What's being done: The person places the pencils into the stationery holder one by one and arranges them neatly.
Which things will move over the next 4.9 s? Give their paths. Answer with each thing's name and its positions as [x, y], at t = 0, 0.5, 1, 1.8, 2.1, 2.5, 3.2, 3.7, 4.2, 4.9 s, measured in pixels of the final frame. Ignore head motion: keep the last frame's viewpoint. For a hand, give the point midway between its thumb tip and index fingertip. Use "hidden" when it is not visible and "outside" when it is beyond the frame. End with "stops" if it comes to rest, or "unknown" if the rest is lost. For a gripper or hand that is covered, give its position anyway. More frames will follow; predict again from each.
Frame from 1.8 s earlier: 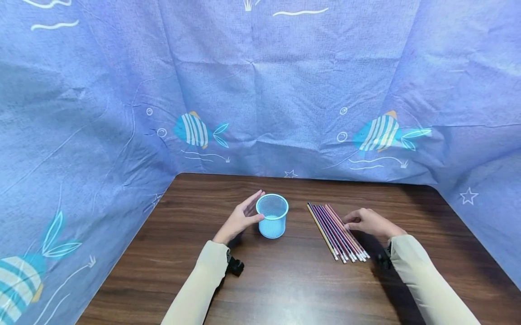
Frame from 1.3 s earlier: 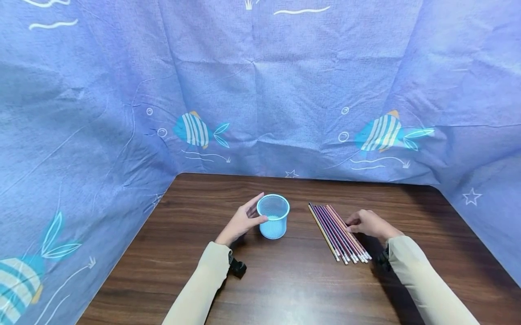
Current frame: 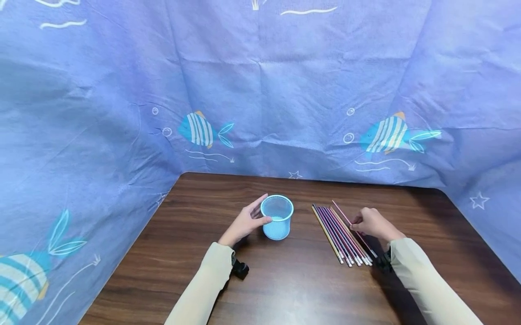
red and black striped pencil: [355, 229] [345, 217] [336, 210] [312, 180] [306, 172] [293, 175] [283, 191] [282, 197] [272, 202] [272, 202]
right hand: [354, 230] [345, 217] [334, 206] [313, 183] [305, 176] [293, 177] [283, 193] [282, 198] [283, 199] [300, 201]

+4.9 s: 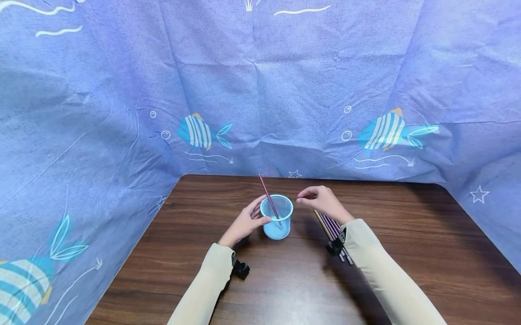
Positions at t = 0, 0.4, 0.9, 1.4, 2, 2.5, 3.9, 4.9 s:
yellow pencil: [351, 231] [351, 231] [351, 231] [351, 231] [353, 230] [354, 227] [339, 211] [313, 196]
right hand: [299, 200] [317, 204] [333, 213] [346, 226] [350, 228] [350, 227] [338, 208] [311, 195]

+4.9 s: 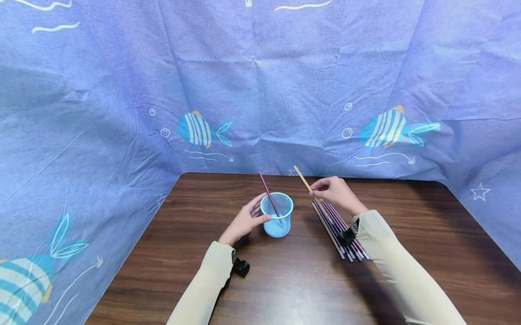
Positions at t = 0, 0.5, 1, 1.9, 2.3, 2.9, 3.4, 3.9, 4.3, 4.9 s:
yellow pencil: [313, 194] [304, 189] [296, 178] [279, 178] [276, 191] [273, 200] stops
right hand: [312, 193] [302, 187] [295, 177] [278, 179] [276, 191] [275, 193] [285, 193] [305, 197] [318, 202] [337, 215]

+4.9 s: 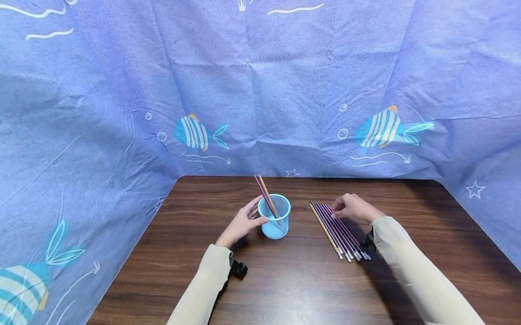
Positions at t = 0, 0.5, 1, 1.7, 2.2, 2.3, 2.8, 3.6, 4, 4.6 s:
red pencil: [348, 232] [348, 232] [349, 231] [350, 226] [348, 222] [348, 220] [342, 212] [320, 196] [306, 190] [292, 180]
right hand: [334, 215] [342, 225] [346, 227] [346, 224] [347, 222] [346, 220] [340, 211] [319, 196] [305, 189] [290, 178]

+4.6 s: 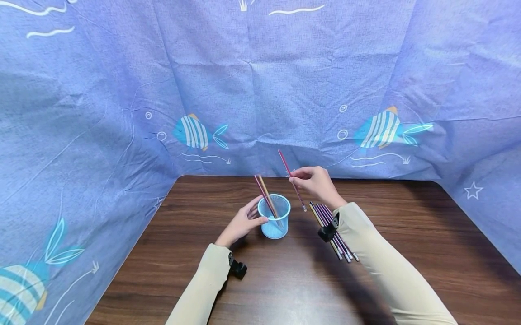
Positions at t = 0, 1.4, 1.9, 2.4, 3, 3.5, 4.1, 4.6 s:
red pencil: [292, 181] [274, 183] [274, 191] [273, 193] [272, 201] stops
right hand: [290, 178] [274, 183] [273, 191] [273, 195] [274, 194] [288, 198] [315, 209] [329, 214]

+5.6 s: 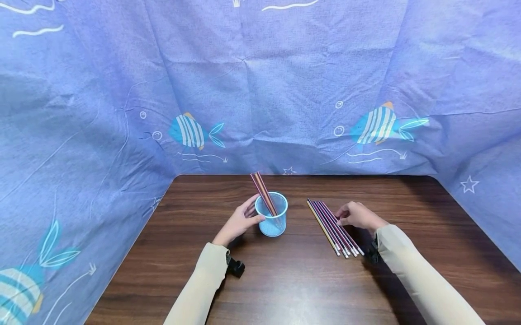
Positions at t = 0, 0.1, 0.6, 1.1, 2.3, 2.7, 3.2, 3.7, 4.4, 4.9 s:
red pencil: [343, 227] [343, 227] [343, 226] [346, 226] [338, 215] [327, 209] [311, 199] [300, 193] [287, 179] [279, 171]
right hand: [339, 223] [339, 223] [340, 223] [341, 224] [334, 213] [323, 206] [307, 198] [297, 192] [284, 177] [278, 170]

